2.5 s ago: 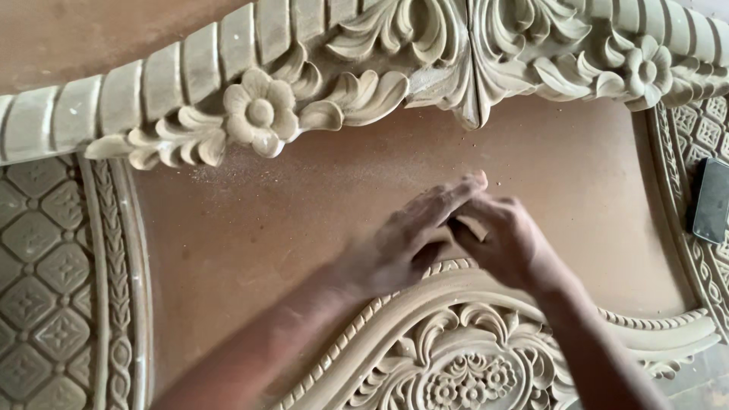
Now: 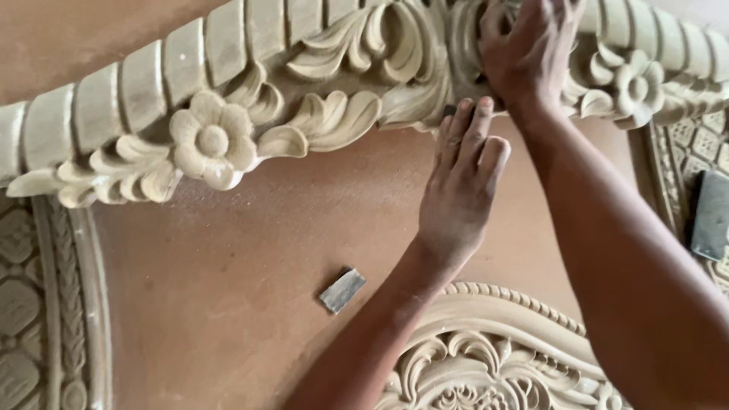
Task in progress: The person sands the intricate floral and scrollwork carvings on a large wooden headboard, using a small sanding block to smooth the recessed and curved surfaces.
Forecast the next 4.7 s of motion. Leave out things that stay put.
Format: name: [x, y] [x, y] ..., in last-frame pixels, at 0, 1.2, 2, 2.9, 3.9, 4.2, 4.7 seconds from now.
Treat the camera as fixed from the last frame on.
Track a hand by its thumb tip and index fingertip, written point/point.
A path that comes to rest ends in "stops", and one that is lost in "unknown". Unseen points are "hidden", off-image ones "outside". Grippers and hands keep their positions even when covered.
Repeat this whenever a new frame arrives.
small dark sandpaper piece: [451, 110] [460, 90] hidden [458, 98] [451, 116] [449, 121] hidden
left hand: [488, 144]/[498, 132] [487, 127]/[507, 95] [469, 107]/[511, 72] [480, 140]/[512, 98] [475, 130]/[510, 89] [466, 165]/[495, 119] [448, 240]/[485, 199]

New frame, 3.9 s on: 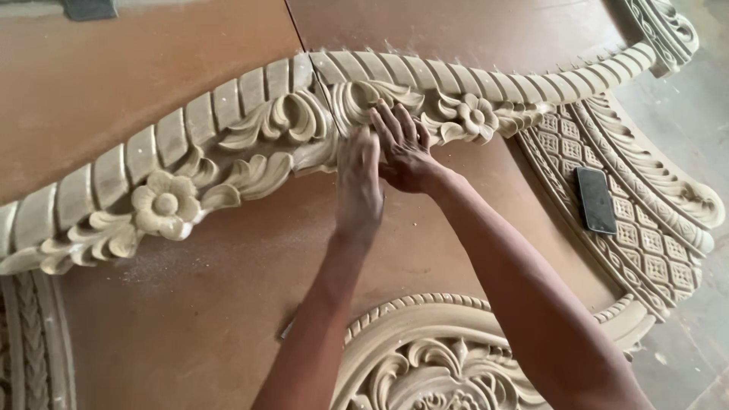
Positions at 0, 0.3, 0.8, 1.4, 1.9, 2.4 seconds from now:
left hand: [364, 170]/[374, 137] [365, 196]/[369, 158] [368, 256]/[382, 216] [366, 245]/[386, 215] [347, 247]/[363, 210] [356, 276]/[353, 223]
right hand: [374, 163]/[376, 110] [381, 165]/[374, 110] [395, 165]/[372, 108] [390, 163]/[369, 107] [385, 168]/[366, 109] [383, 170]/[362, 109]

